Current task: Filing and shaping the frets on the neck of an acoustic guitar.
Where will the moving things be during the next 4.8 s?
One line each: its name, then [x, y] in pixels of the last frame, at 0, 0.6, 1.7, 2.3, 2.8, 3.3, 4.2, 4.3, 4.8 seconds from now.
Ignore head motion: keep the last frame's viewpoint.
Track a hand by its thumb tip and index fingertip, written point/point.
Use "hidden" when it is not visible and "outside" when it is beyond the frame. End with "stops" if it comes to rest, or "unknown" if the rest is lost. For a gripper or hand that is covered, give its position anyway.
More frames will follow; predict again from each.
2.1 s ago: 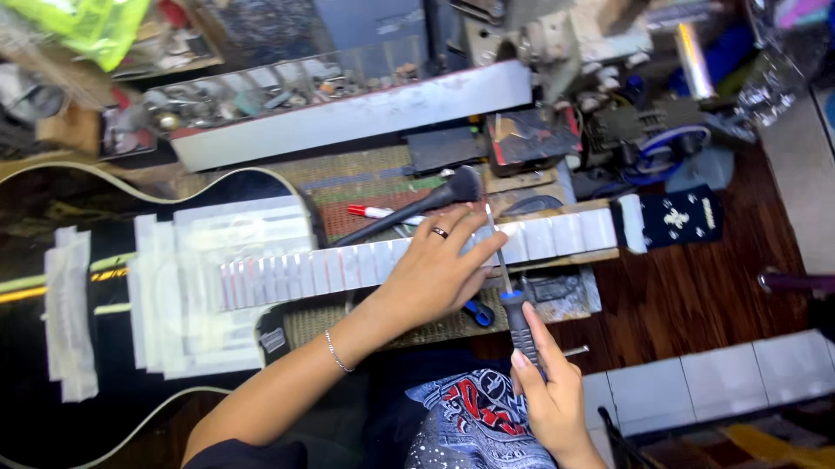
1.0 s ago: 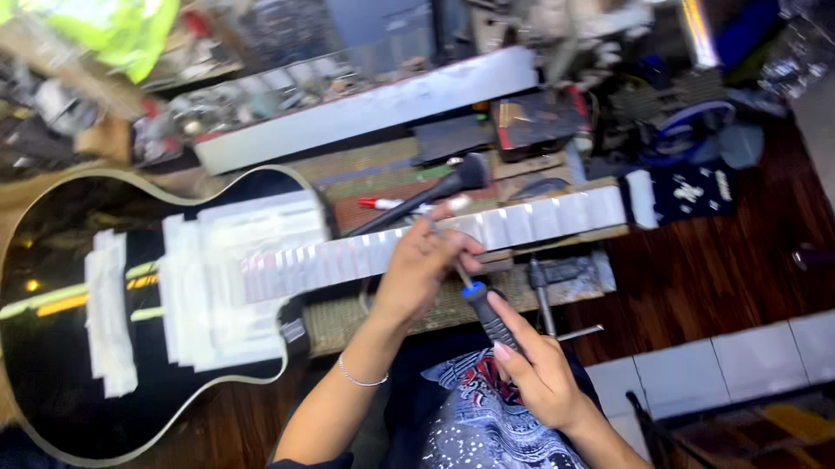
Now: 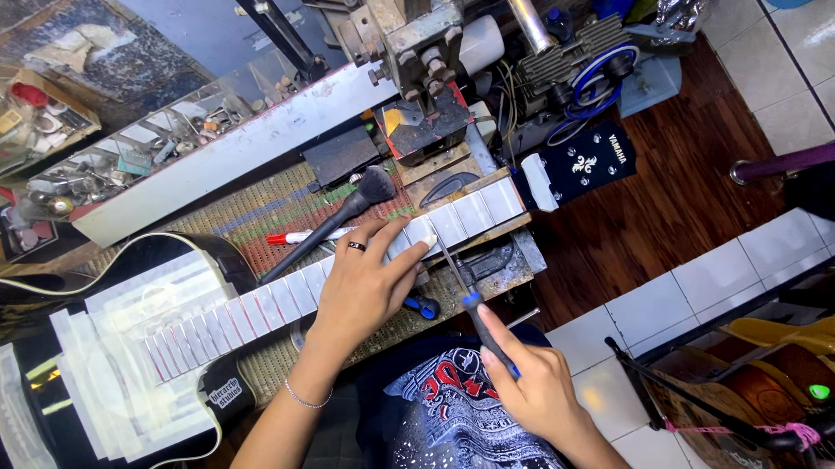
fret file with blue and gray handle: [472, 301] [485, 306] [481, 309] [525, 303] [501, 282] [527, 284] [499, 302] [500, 303] [493, 293]
left hand: [416, 266]/[422, 245] [418, 264]/[417, 240] [420, 263]/[410, 230] [421, 263]/[408, 226] [426, 261]/[401, 215] [444, 245]/[427, 212] [403, 257]/[446, 238] [407, 256]/[446, 238] [419, 260]/[449, 238]
right hand: [489, 354]/[484, 309] [518, 351]/[502, 310] [501, 357]/[497, 316] [531, 358]/[546, 312] [517, 337]/[521, 289] [552, 340]/[546, 291] [520, 355]/[513, 308] [517, 355]/[512, 309] [507, 345]/[504, 303]

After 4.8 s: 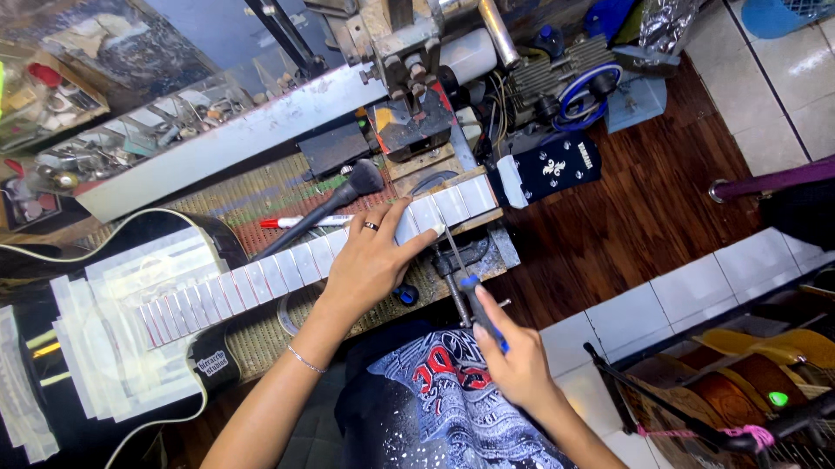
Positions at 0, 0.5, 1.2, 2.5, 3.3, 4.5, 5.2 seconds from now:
fret file with blue and gray handle: [470, 283] [463, 267] [467, 273] [478, 271] [468, 255] [465, 265] [475, 286]
right hand: [480, 331]/[479, 292] [472, 316]/[472, 274] [479, 320]/[479, 278] [504, 312]/[491, 273] [495, 296]/[482, 257] [475, 315]/[473, 273] [498, 327]/[489, 291]

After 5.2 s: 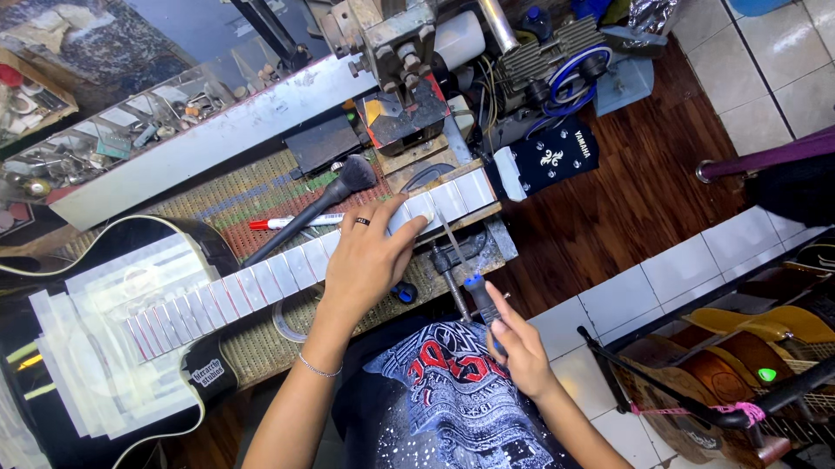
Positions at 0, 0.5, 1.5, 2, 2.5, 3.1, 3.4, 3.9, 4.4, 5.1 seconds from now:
fret file with blue and gray handle: [474, 281] [479, 278] [473, 279] [475, 294] [471, 274] [471, 287] [472, 287] [463, 266] [467, 279] [463, 265]
right hand: [498, 323]/[487, 286] [506, 321]/[494, 282] [493, 324]/[483, 284] [484, 340]/[475, 308] [479, 321]/[472, 285] [481, 332]/[477, 299] [478, 334]/[477, 300] [469, 313]/[470, 275] [476, 330]/[478, 290] [474, 316]/[473, 274]

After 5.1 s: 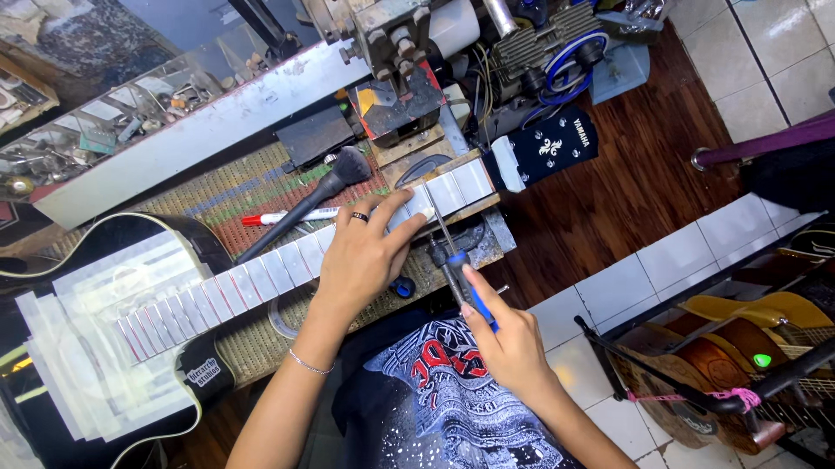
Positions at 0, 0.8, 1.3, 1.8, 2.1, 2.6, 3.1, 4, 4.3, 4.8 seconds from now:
fret file with blue and gray handle: [458, 259] [465, 276] [457, 263] [462, 271] [475, 251] [461, 267] [463, 277] [460, 267] [458, 261] [469, 282]
right hand: [470, 311]/[468, 268] [475, 328]/[474, 286] [469, 313]/[467, 270] [476, 324]/[471, 281] [492, 301]/[488, 258] [473, 319]/[469, 277] [476, 330]/[471, 287] [472, 319]/[469, 278] [475, 313]/[466, 277] [486, 331]/[481, 292]

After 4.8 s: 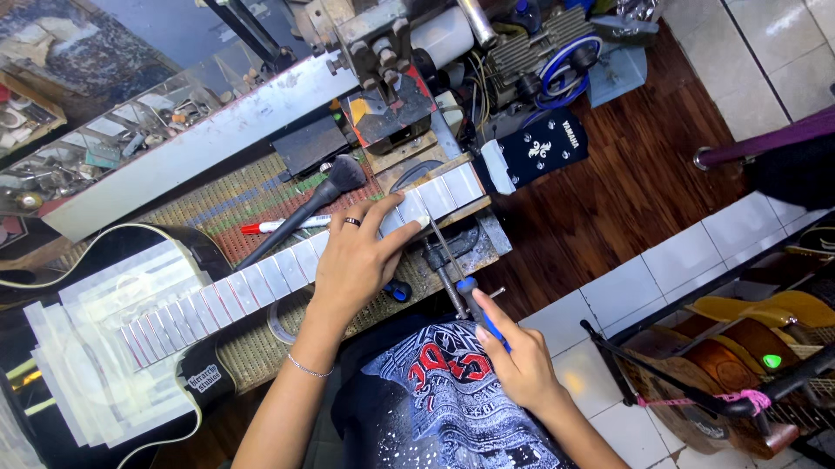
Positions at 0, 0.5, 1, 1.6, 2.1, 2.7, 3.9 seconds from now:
fret file with blue and gray handle: [466, 284] [450, 262] [465, 290] [450, 261] [463, 264] [465, 270] [455, 250]
right hand: [483, 333]/[478, 295] [468, 312]/[460, 276] [483, 340]/[473, 303] [466, 310]/[458, 273] [487, 307]/[475, 271] [495, 305]/[477, 267] [486, 281]/[470, 256]

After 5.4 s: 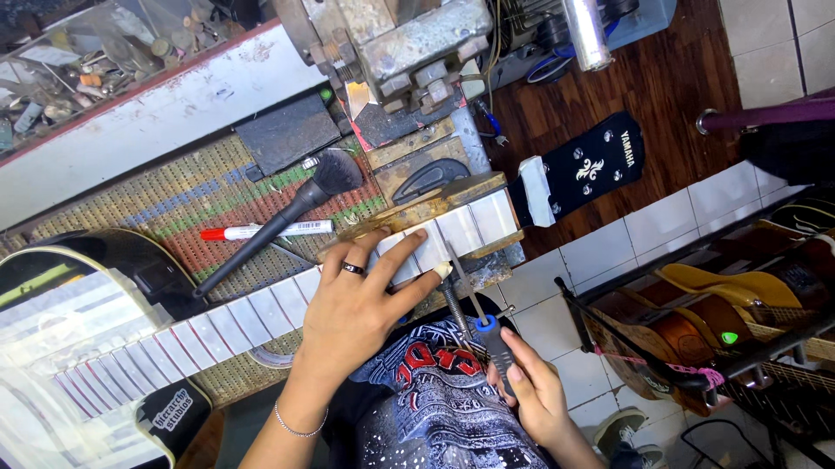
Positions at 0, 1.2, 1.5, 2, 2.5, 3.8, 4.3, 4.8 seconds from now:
fret file with blue and gray handle: [487, 324] [473, 306] [487, 330] [487, 329] [492, 309] [473, 296] [483, 293] [489, 328]
right hand: [512, 370]/[507, 330] [498, 355]/[496, 318] [510, 377]/[504, 341] [509, 378]/[505, 338] [528, 349]/[513, 313] [498, 345]/[487, 297] [498, 351]/[500, 305] [495, 376]/[491, 344]

